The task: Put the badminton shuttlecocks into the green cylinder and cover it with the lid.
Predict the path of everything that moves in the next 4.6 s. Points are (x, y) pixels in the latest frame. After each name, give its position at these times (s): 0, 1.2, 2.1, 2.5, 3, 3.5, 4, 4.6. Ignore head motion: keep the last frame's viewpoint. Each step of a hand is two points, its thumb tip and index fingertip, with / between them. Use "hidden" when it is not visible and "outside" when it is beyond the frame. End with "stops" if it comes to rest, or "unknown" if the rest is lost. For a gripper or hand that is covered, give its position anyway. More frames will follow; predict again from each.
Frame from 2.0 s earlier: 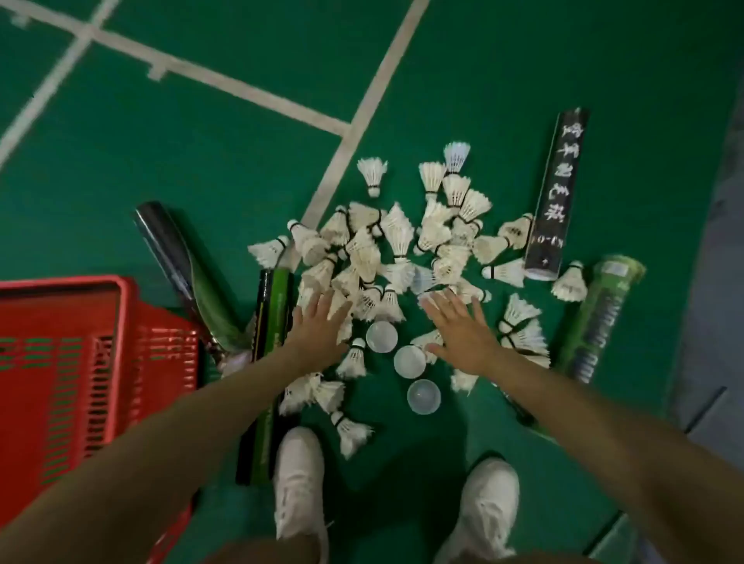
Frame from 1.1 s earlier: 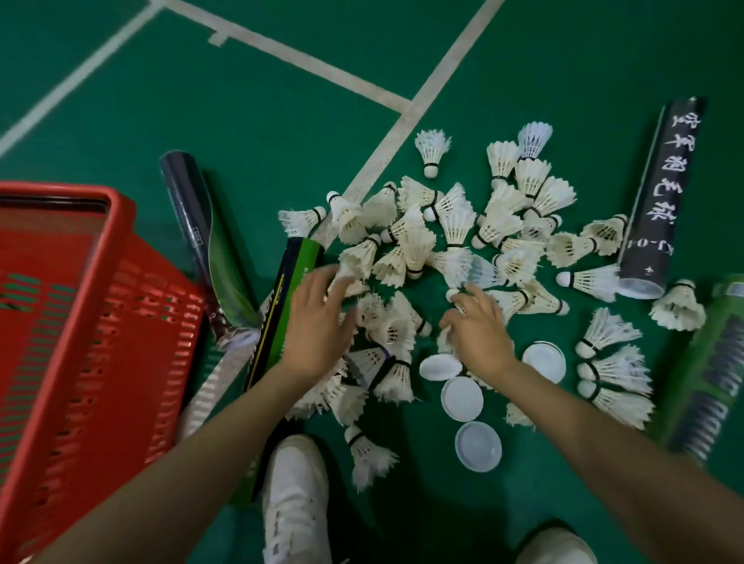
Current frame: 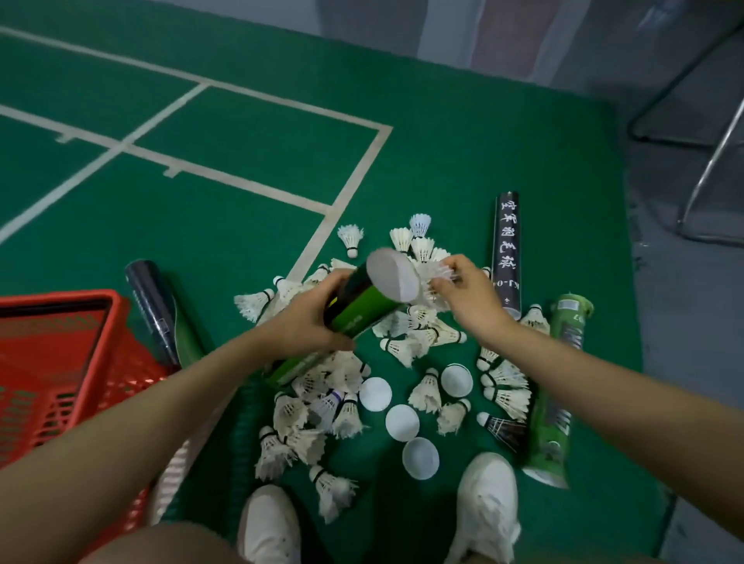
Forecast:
green and black shuttlecock tube: (343, 317) (367, 298) (364, 347) (348, 355) (338, 363) (344, 369) (349, 368) (339, 373)
white round tube lid: (374, 394) (374, 394) (374, 394) (374, 394) (371, 391) (438, 311) (420, 312) hidden
frayed white shuttlecock: (432, 279) (394, 269) (392, 331) (392, 331) (392, 331) (392, 331) hidden hidden
left hand: (355, 347)/(367, 282) (328, 248)/(338, 279) (376, 336)/(360, 330) (374, 347)/(354, 325) (353, 366)/(338, 324) (353, 386)/(344, 343) (351, 397)/(352, 350) (359, 400)/(349, 351)
right hand: (433, 276)/(432, 270) (404, 281)/(402, 268) (417, 341)/(416, 344) (430, 370)/(430, 362) (375, 406)/(371, 373) (434, 303)/(429, 296) (424, 300)/(406, 305) (396, 321)/(390, 318)

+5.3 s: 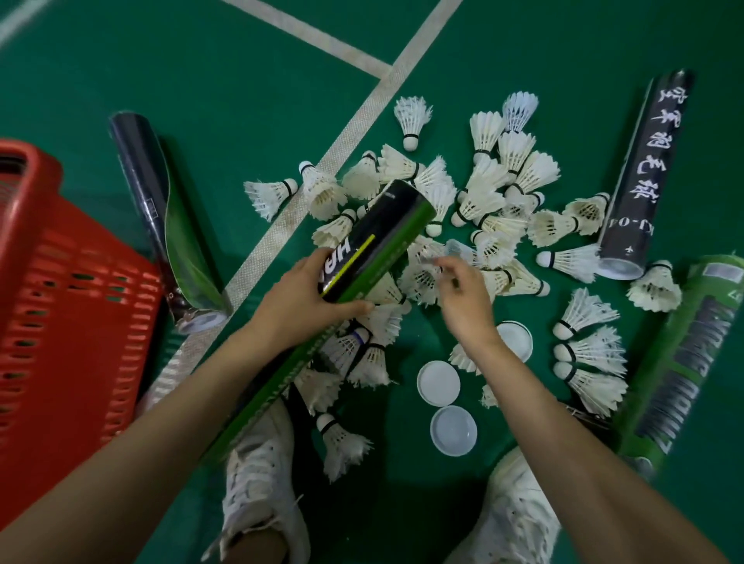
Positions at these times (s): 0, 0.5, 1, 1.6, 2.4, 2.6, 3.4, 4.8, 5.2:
green and black shuttlecock tube: (325, 312) (314, 317) (382, 241) (331, 297) (323, 318) (323, 334) (301, 321) (322, 322) (323, 327)
frayed white shuttlecock: (421, 277) (447, 258) hidden hidden (418, 281) (418, 281) (447, 245) hidden hidden
white feather shuttlecock: hidden hidden hidden hidden hidden (427, 244) (427, 244) (428, 266) (456, 252)
left hand: (377, 304)/(335, 248) (367, 303)/(338, 255) (374, 176)/(346, 206) (396, 305)/(385, 248) (361, 327)/(325, 278) (365, 328)/(324, 276) (342, 316)/(298, 271) (356, 326)/(325, 273) (357, 330)/(327, 271)
right hand: (437, 275)/(426, 260) (445, 283)/(448, 285) (392, 318)/(415, 253) (453, 248)/(459, 221) (442, 250)/(435, 251) (419, 296)/(428, 268) (430, 265)/(464, 219) (420, 278)/(435, 254) (453, 242)/(462, 237)

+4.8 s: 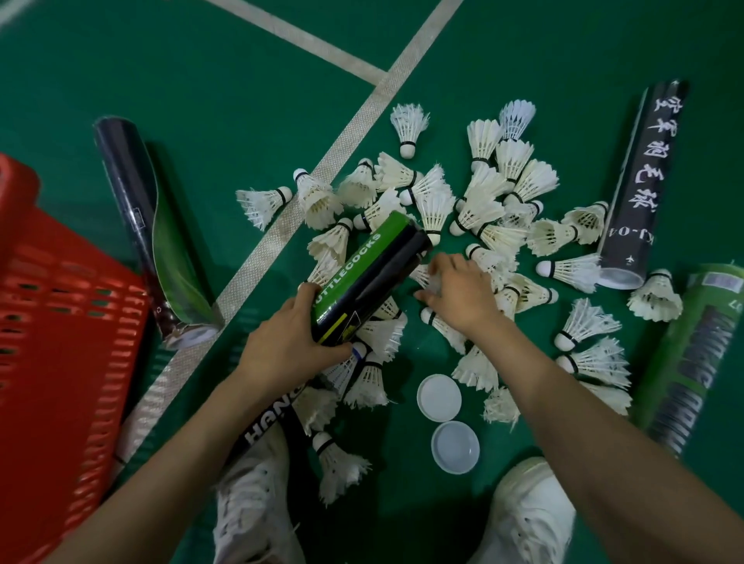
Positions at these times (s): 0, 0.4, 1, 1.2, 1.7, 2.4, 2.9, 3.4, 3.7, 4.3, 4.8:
green and black shuttlecock tube: (320, 337) (320, 343) (325, 352) (316, 362) (301, 370) (315, 307) (319, 312) (321, 334) (278, 345) (307, 352) (346, 346)
white feather shuttlecock: (428, 277) (457, 263) (486, 291) (468, 297) hidden hidden hidden hidden hidden hidden hidden
white feather shuttlecock: (445, 330) (445, 330) (445, 330) (445, 330) (441, 343) (501, 245) (498, 246) hidden hidden hidden hidden
bluish white shuttlecock: hidden hidden hidden hidden (464, 289) (464, 289) (464, 289) (464, 289) (464, 289) (508, 264) hidden
left hand: (355, 342)/(322, 285) (356, 345)/(324, 284) (373, 377)/(361, 294) (369, 389)/(362, 305) (356, 388)/(332, 310) (364, 322)/(330, 264) (367, 333)/(339, 276) (384, 340)/(355, 285) (359, 321)/(322, 269) (385, 349)/(357, 290) (425, 353)/(391, 294)
right hand: (420, 288)/(434, 264) (454, 253)/(463, 247) (497, 227)/(457, 223) (491, 243)/(451, 227) (435, 362)/(456, 330) (514, 240)/(512, 203) (516, 219)/(507, 181) (498, 227)/(455, 210) (452, 290)/(462, 232) (517, 254)/(528, 268) (540, 257)/(503, 234)

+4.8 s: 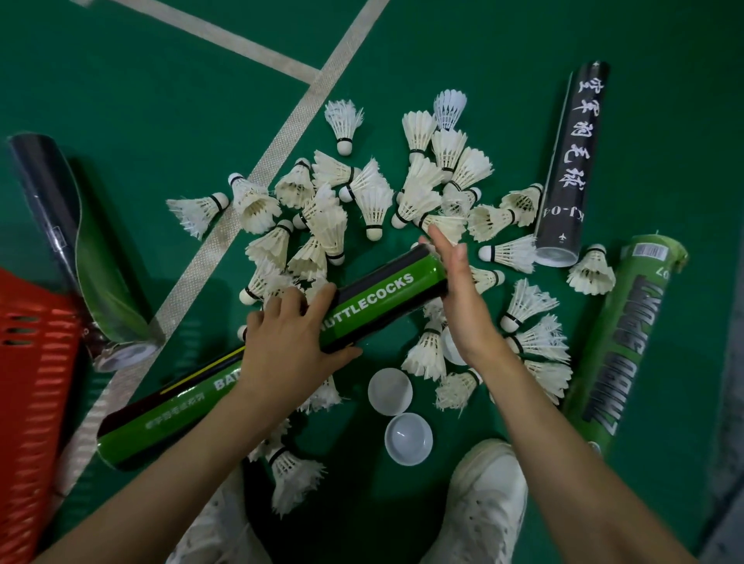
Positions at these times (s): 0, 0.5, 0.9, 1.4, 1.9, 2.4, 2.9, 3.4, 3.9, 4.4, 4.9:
green and black shuttlecock tube: (279, 349) (252, 363) (246, 367) (274, 354) (283, 348) (228, 373) (236, 358) (273, 335) (260, 337) (249, 331) (247, 348)
cream feather shuttlecock: (456, 294) (456, 294) (487, 289) (455, 256) hidden hidden hidden hidden hidden hidden hidden
white feather shuttlecock: (436, 304) (436, 304) (436, 304) (436, 304) (436, 304) (427, 300) (457, 253) (423, 269) hidden hidden hidden
white feather shuttlecock: (417, 263) (417, 263) (417, 263) (417, 263) (417, 263) (417, 263) (417, 263) (417, 263) (417, 263) (388, 263) (389, 261)
left hand: (360, 348)/(325, 292) (351, 345)/(319, 286) (344, 351)/(312, 292) (357, 347)/(323, 290) (363, 353)/(330, 287) (328, 344)/(294, 287) (323, 346)/(298, 287) (327, 352)/(309, 290) (317, 334)/(285, 273) (307, 323)/(281, 267) (313, 349)/(291, 295)
right hand: (456, 242)/(427, 222) (490, 309)/(476, 248) (468, 286)/(494, 277) (451, 254)/(449, 217) (444, 230)/(407, 223) (416, 272)/(458, 267) (458, 250)/(465, 237) (444, 221)/(408, 201) (407, 243)/(416, 231) (414, 259)/(413, 254) (420, 246)/(396, 236)

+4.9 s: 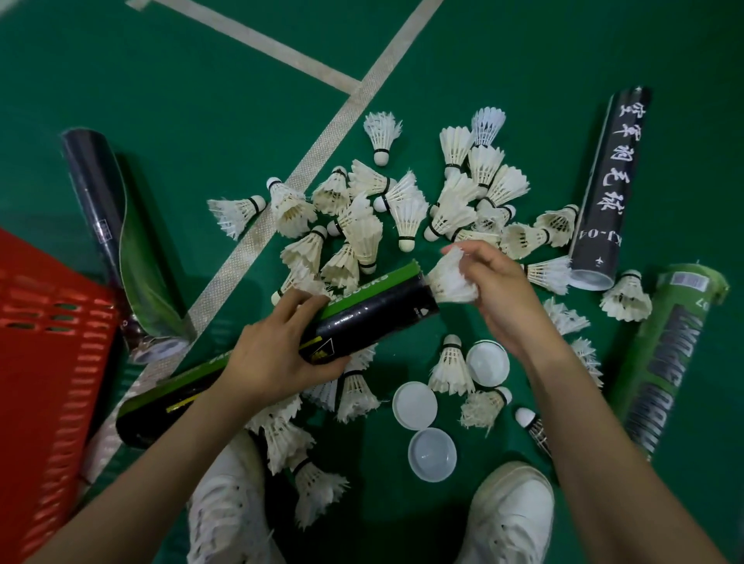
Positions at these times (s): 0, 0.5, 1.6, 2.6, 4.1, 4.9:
green and black shuttlecock tube: (285, 352) (272, 359) (238, 375) (254, 375) (273, 370) (215, 374)
white feather shuttlecock: hidden hidden (373, 310) (373, 310) (402, 267) hidden
left hand: (350, 358)/(329, 302) (339, 361)/(324, 302) (312, 346)/(284, 294) (331, 352)/(302, 296) (347, 355)/(323, 293) (284, 338)/(247, 290)
right hand: (461, 262)/(440, 251) (410, 262)/(395, 236) (420, 318)/(426, 310) (397, 268)/(385, 263) (405, 244)/(381, 237) (364, 257)/(364, 245)

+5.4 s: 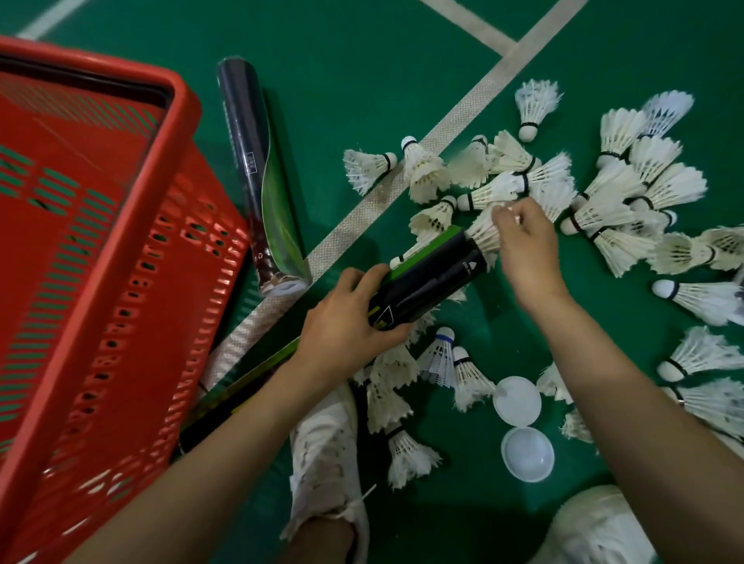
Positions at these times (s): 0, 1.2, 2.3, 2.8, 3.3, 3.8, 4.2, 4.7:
green and black shuttlecock tube: (337, 337) (334, 333) (425, 353) (382, 341) (347, 321) (348, 343) (382, 346) (366, 307)
white shuttlecock with blue band: (438, 358) (451, 362) (596, 296) (526, 262) hidden hidden hidden hidden
white feather shuttlecock: hidden (456, 285) (456, 285) (448, 288) (440, 290) (546, 264) (527, 252) hidden
left hand: (412, 320)/(388, 258) (402, 326)/(380, 267) (505, 367)/(484, 292) (461, 331)/(435, 266) (404, 311)/(372, 257) (422, 333)/(399, 270) (457, 344)/(436, 277) (426, 299)/(392, 241)
right hand: (497, 204)/(501, 221) (446, 378)/(438, 344) (633, 257)/(565, 248) (541, 260)/(518, 262) (437, 304)/(448, 290) (559, 259)/(562, 262) (536, 245)/(516, 239) (508, 233)/(484, 234)

